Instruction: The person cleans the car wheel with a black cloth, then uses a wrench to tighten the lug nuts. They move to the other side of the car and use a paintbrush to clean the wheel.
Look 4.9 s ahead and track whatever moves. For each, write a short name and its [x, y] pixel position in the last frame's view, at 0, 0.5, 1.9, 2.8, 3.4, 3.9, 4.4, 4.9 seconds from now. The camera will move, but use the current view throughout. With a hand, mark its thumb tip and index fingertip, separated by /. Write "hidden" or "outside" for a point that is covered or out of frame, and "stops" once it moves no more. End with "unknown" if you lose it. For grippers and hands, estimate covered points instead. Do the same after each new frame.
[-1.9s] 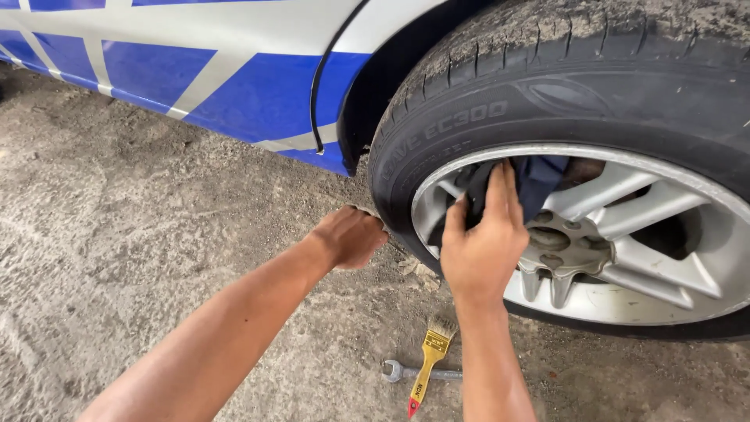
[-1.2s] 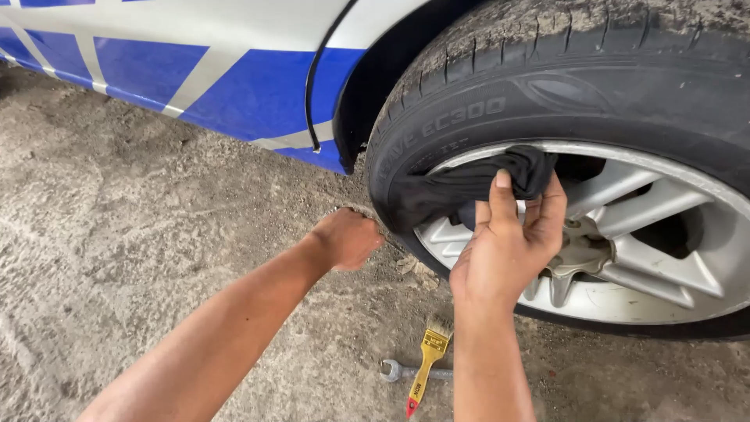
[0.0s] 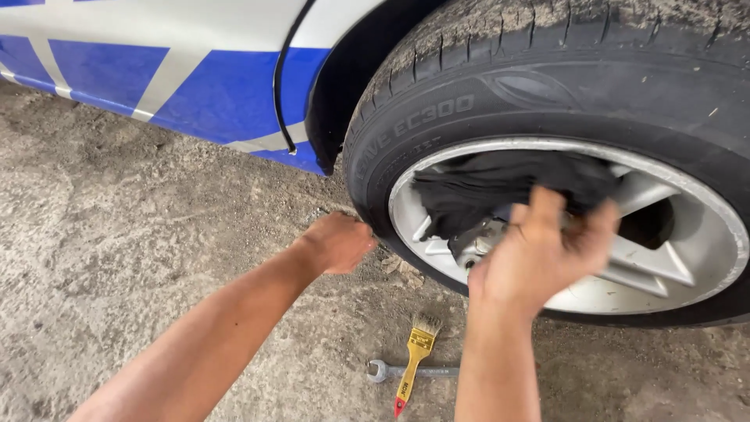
black cloth: [510, 188] [649, 202] [549, 225] [571, 229] [570, 231] [582, 233] [570, 233] [547, 255]
left hand: [349, 250]/[350, 249] [353, 254]/[358, 255] [467, 207]/[500, 178] [473, 199]/[500, 177] [470, 205]/[501, 179] [479, 203]/[500, 180] [486, 214]/[498, 180] [484, 205]/[497, 178]
right hand: [542, 176]/[575, 175] [583, 204]/[600, 177] [563, 207]/[584, 194] [607, 235]/[625, 223] [570, 240]/[608, 191] [591, 253]/[612, 191] [597, 241]/[618, 174] [570, 258]/[561, 213]

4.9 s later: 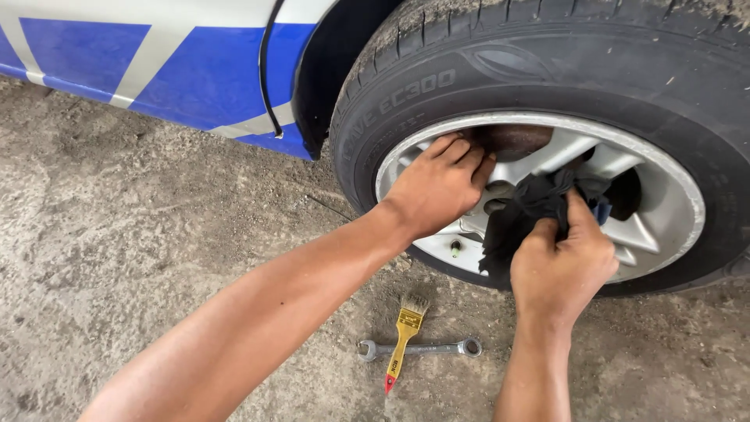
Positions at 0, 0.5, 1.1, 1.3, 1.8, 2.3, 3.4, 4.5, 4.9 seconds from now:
black cloth: [537, 213] [581, 209] [591, 212] [551, 222] [509, 211] [504, 245] [504, 303] stops
silver combination wrench: [420, 349] [420, 349] [420, 349] [420, 349] [420, 349] [420, 349] [405, 350] [466, 293] [522, 261]
left hand: [476, 180]/[488, 154] [480, 188]/[493, 157] [466, 188]/[491, 157] [478, 190]/[490, 159] [476, 165]/[488, 160] [476, 166]/[489, 160] [461, 179]/[492, 158] [468, 261]/[450, 259] [497, 238]/[484, 222]
right hand: [556, 223]/[549, 182] [611, 192]/[635, 172] [635, 198]/[633, 169] [587, 214]/[611, 194] [493, 200]/[501, 207] [512, 255]/[529, 242] [438, 355]/[411, 329] [470, 318]/[479, 311] [529, 281]/[521, 285]

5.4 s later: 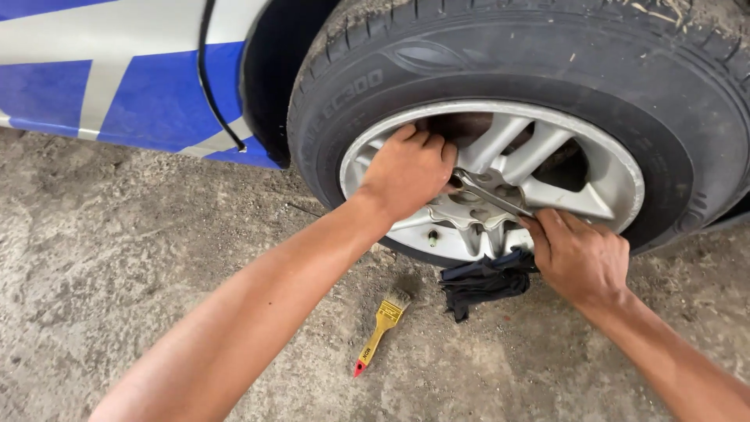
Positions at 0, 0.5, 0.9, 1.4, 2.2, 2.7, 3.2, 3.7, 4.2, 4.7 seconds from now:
silver combination wrench: [506, 205] [517, 202] [517, 198] [508, 205] [513, 207] [522, 208] [526, 203] [526, 203] [535, 222] [570, 226]
left hand: [451, 194]/[434, 163] [425, 166]/[432, 169] [433, 173]/[434, 164] [431, 173]/[434, 163] [437, 174]/[439, 159] [437, 172]/[439, 161] [441, 174]/[438, 163] [436, 175]/[437, 164] [463, 195]/[468, 145] [552, 177]/[593, 158]
right hand: [529, 219]/[543, 230] [536, 222]/[558, 213] [542, 219]/[558, 229] [527, 228]/[541, 236] [525, 227]/[536, 239] [524, 232]/[535, 239] [530, 224]/[543, 238] [535, 221]/[550, 234] [547, 242]/[563, 244] [580, 245]/[595, 253]

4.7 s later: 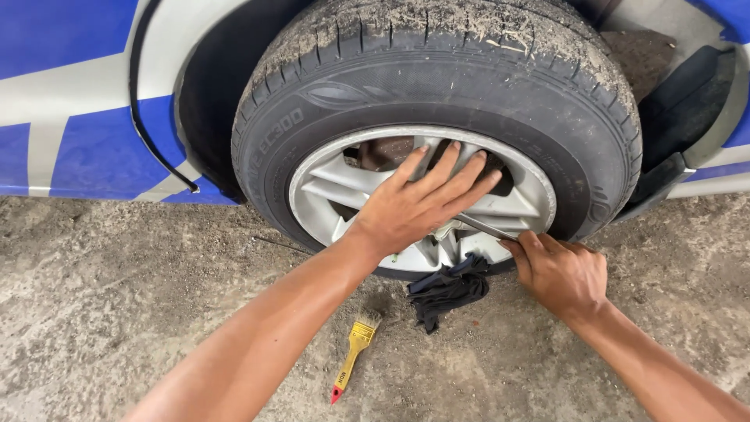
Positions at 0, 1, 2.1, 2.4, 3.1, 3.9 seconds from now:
silver combination wrench: [487, 230] [496, 231] [493, 235] [499, 229] [474, 246] [474, 243]
left hand: [461, 188]/[489, 169] [450, 198]/[449, 199] [449, 198]/[444, 202] [450, 194]/[447, 198] [381, 192]/[451, 186] [385, 202]/[463, 193]
right hand: [512, 245]/[528, 252] [527, 250]/[539, 246] [516, 256]/[528, 249] [522, 246]/[539, 236] [499, 267]/[505, 234] [491, 254]/[507, 245]

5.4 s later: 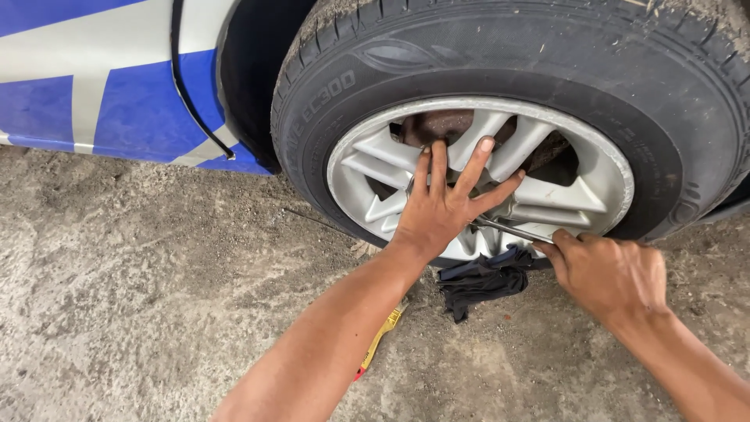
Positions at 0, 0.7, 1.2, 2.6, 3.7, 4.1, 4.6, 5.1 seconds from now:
silver combination wrench: [525, 234] [523, 234] [523, 236] [471, 222] [471, 224] [507, 221] [499, 210] [502, 211]
left hand: [426, 186]/[519, 178] [429, 182]/[519, 179] [428, 183]/[520, 178] [397, 181]/[425, 153] [395, 180]/[422, 158] [442, 191]/[427, 155] [419, 175]/[434, 156] [424, 166]/[434, 154]
right hand: [546, 249]/[567, 246] [535, 249]/[568, 251] [541, 252]/[567, 254] [491, 232]/[511, 233] [489, 236]/[512, 245] [526, 243]/[557, 257] [511, 224]/[542, 236] [513, 230]/[549, 242]

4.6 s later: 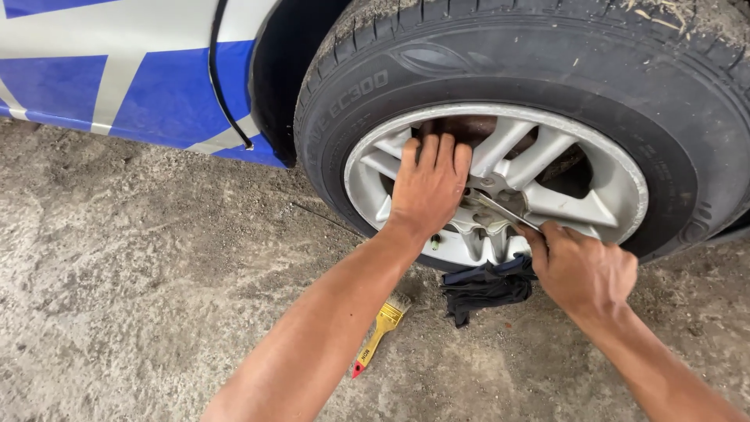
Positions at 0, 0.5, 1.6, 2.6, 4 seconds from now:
silver combination wrench: [513, 217] [516, 218] [507, 222] [401, 253] [413, 316]
yellow paintbrush with red tip: [383, 328] [383, 328] [383, 328] [383, 328] [427, 319]
left hand: [437, 178]/[454, 160] [443, 169]/[454, 158] [439, 179]/[453, 161] [410, 266]/[406, 274] [448, 300]/[447, 306]
right hand: [525, 231]/[553, 246] [526, 237]/[561, 251] [524, 241]/[542, 248] [429, 287]/[435, 280] [487, 301]/[492, 295]

